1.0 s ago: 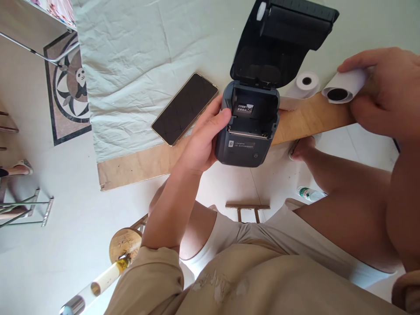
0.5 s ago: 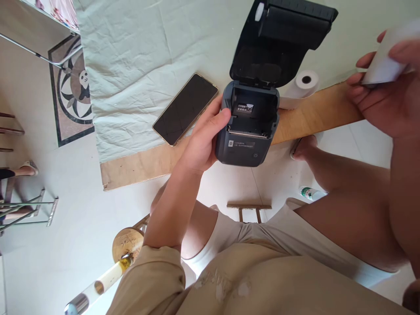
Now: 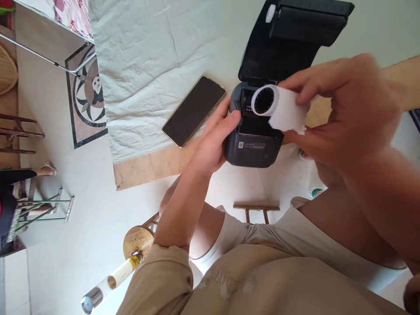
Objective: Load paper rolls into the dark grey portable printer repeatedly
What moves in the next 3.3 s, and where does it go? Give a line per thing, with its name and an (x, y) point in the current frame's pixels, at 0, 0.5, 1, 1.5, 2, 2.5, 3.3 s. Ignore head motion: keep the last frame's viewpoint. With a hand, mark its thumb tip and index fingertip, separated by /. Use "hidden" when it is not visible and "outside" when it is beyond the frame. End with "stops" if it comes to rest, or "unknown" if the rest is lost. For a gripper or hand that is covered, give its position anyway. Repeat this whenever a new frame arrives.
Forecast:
white paper roll with wide black core: (278, 105) (262, 124) (264, 131) hidden hidden hidden (265, 122)
left hand: (239, 104)/(249, 98) (239, 105)/(251, 99) (260, 137)/(245, 86) (252, 125)/(253, 100) (234, 102)/(251, 108) (231, 98)/(247, 112) (251, 105)/(258, 99)
right hand: (280, 125)/(289, 107) (271, 138)/(275, 139) (327, 93)/outside (271, 135)/(270, 110) (279, 131)/(275, 113) (282, 130)/(287, 102) (293, 101)/(285, 100)

